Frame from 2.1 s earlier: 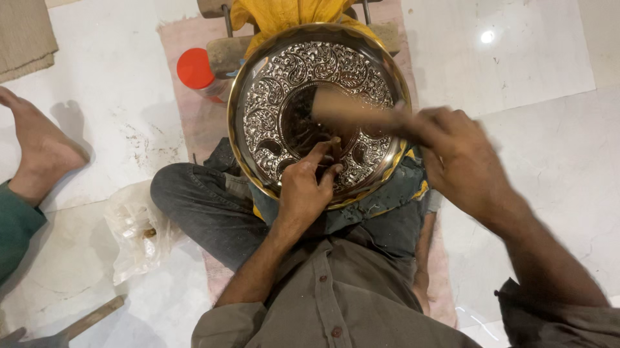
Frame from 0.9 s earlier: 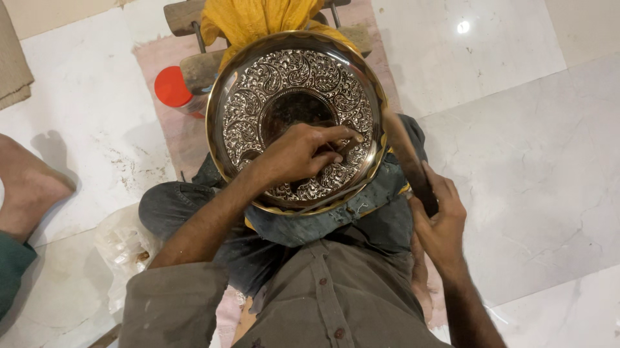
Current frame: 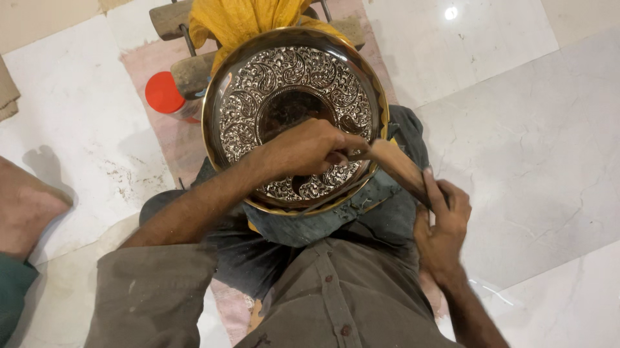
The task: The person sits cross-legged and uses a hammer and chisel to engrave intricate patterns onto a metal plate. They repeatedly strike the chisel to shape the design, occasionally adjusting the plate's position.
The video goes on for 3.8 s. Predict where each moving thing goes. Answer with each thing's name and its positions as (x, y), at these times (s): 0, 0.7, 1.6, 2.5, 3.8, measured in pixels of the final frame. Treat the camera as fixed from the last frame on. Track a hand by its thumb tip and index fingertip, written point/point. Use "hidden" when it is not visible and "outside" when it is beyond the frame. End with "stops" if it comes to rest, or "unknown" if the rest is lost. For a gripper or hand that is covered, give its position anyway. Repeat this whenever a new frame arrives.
flat wooden mallet stick: (405, 174) (438, 198) (441, 194) (397, 179) (421, 202)
small metal chisel: (357, 157) (364, 166) (361, 165) (360, 158) (363, 174)
left hand: (342, 160)/(369, 149) (348, 169)/(368, 163) (327, 166)/(367, 157) (344, 163)/(366, 150) (338, 170)/(362, 169)
right hand: (423, 206)/(428, 173) (421, 211)/(450, 188) (419, 212)/(444, 189) (413, 217)/(416, 180) (415, 218)/(433, 195)

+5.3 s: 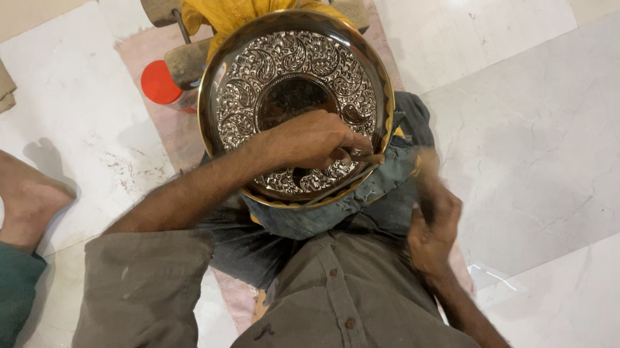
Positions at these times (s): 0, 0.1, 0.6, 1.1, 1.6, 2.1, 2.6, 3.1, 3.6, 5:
flat wooden mallet stick: (428, 186) (415, 176) (439, 182) (438, 167) (400, 168) (412, 162) (402, 175) (441, 198) (412, 189) (429, 178)
small metal chisel: (366, 159) (367, 161) (366, 156) (362, 145) (358, 152) (362, 147) (359, 158) (362, 169) (363, 169) (363, 156)
left hand: (339, 156)/(370, 153) (346, 159)/(369, 154) (340, 155)/(365, 151) (342, 154)/(366, 139) (329, 152)/(363, 146) (343, 154)/(366, 141) (335, 157)/(365, 154) (327, 164)/(358, 164) (332, 161)/(362, 161) (338, 156)/(368, 150)
right hand: (420, 209)/(433, 182) (419, 212)/(433, 178) (424, 200)/(452, 173) (429, 197)/(445, 161) (418, 207)/(422, 172) (425, 203)/(432, 163) (413, 205)/(424, 175) (418, 206)/(451, 188) (411, 209)/(402, 189) (418, 206)/(431, 178)

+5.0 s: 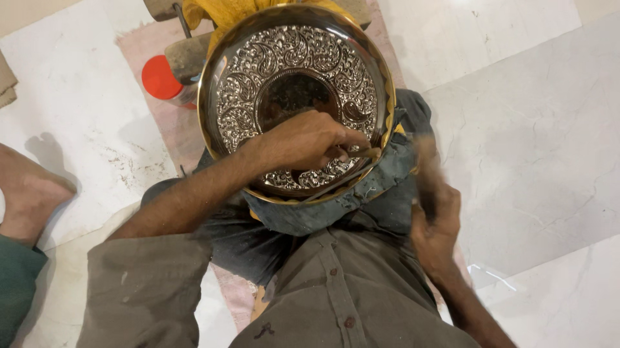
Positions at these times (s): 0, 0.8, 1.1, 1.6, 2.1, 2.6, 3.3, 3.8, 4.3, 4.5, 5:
flat wooden mallet stick: (429, 176) (431, 163) (443, 159) (400, 163) (405, 162) (407, 159) (413, 175) (432, 187) (404, 186) (439, 200) (398, 164)
small metal chisel: (363, 154) (362, 147) (358, 142) (356, 148) (357, 143) (359, 146) (362, 159) (359, 163) (356, 169) (359, 168) (352, 143)
left hand: (338, 154)/(368, 147) (339, 155)/(365, 142) (339, 153)/(364, 139) (338, 154)/(364, 138) (342, 155)/(360, 135) (339, 156)/(363, 139) (341, 162)/(365, 153) (329, 159)/(358, 154) (325, 160)/(364, 161) (326, 159)/(363, 158) (337, 157)/(357, 135)
right hand: (417, 204)/(431, 176) (428, 195)/(447, 158) (427, 190)/(448, 155) (421, 204)/(422, 165) (423, 200)/(425, 161) (423, 193)/(429, 157) (416, 205)/(429, 172) (416, 205)/(447, 182) (408, 208)/(414, 186) (418, 205)/(436, 187) (409, 201)/(419, 166)

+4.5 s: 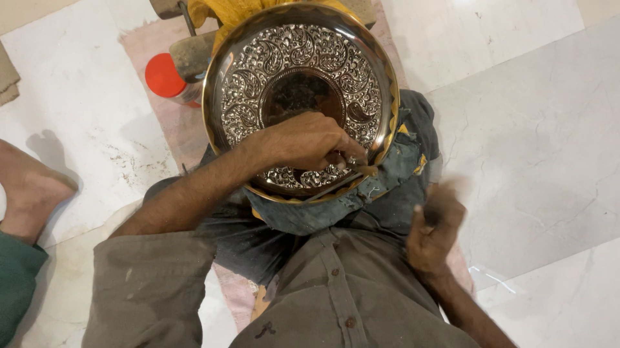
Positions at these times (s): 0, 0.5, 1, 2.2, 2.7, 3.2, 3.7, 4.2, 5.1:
flat wooden mallet stick: (442, 201) (400, 164) (406, 159) (417, 144) (440, 157) (418, 156) (410, 156) (434, 175) (407, 170)
small metal chisel: (361, 168) (355, 142) (361, 148) (354, 140) (357, 147) (355, 143) (360, 148) (363, 158) (360, 157)
left hand: (328, 158)/(365, 158) (339, 156)/(360, 134) (338, 156)/(364, 139) (335, 152)/(357, 128) (327, 157)/(364, 140) (341, 157)/(359, 134) (338, 160)/(362, 138) (336, 154)/(369, 153) (337, 156)/(367, 151)
right hand: (420, 205)/(438, 188) (412, 201)/(422, 166) (425, 200)/(428, 160) (432, 182)/(440, 142) (427, 188)/(451, 148) (426, 196)/(437, 155) (428, 192)/(433, 154) (418, 201)/(446, 168) (413, 207)/(426, 168)

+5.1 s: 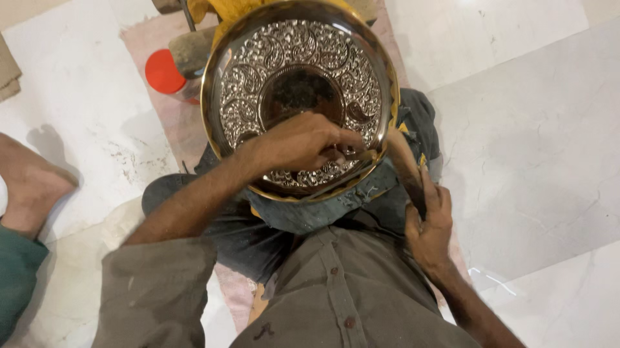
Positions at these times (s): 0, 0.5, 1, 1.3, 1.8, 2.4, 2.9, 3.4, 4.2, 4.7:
flat wooden mallet stick: (407, 169) (427, 157) (428, 165) (418, 169) (396, 139) (448, 146) (429, 140) (435, 156) (425, 178) (409, 170)
small metal chisel: (359, 156) (354, 149) (357, 152) (357, 152) (343, 141) (351, 145) (344, 140) (352, 147) (358, 160) (358, 150)
left hand: (337, 155)/(367, 150) (338, 160)/(357, 139) (335, 156)/(365, 143) (335, 156)/(364, 143) (337, 153)/(347, 128) (337, 159)/(351, 138) (337, 155)/(347, 129) (335, 159)/(357, 138) (330, 159)/(364, 149) (335, 156)/(364, 145)
right hand: (413, 206)/(426, 167) (425, 190)/(443, 152) (420, 196)/(442, 160) (417, 200)/(426, 165) (431, 175)/(420, 137) (432, 180)/(452, 144) (432, 180)/(446, 136) (430, 187)/(447, 147) (420, 202)/(438, 172) (416, 206)/(426, 166)

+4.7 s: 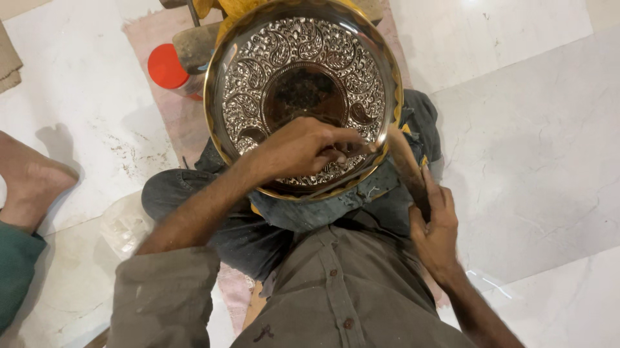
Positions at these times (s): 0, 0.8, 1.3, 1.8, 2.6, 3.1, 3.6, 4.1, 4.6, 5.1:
flat wooden mallet stick: (410, 171) (427, 143) (446, 129) (435, 131) (442, 128) (441, 117) (417, 75) (408, 18) (443, 81) (424, 132)
small metal chisel: (359, 150) (349, 143) (351, 142) (346, 140) (346, 145) (246, 103) (232, 93) (259, 144) (311, 123) (357, 125)
left hand: (337, 155)/(366, 145) (338, 158)/(354, 133) (337, 159)/(353, 134) (337, 156)/(349, 129) (334, 160)/(345, 133) (262, 115)/(250, 89) (253, 99)/(233, 75) (279, 149)/(260, 137) (324, 142)/(317, 112) (342, 138)/(364, 112)
right hand: (415, 208)/(426, 168) (422, 178)/(435, 140) (423, 174)/(450, 131) (425, 170)/(443, 128) (426, 170)/(447, 129) (416, 155)/(423, 139) (396, 115)/(401, 94) (382, 51)/(387, 30) (430, 132)/(443, 98) (427, 166)/(441, 129)

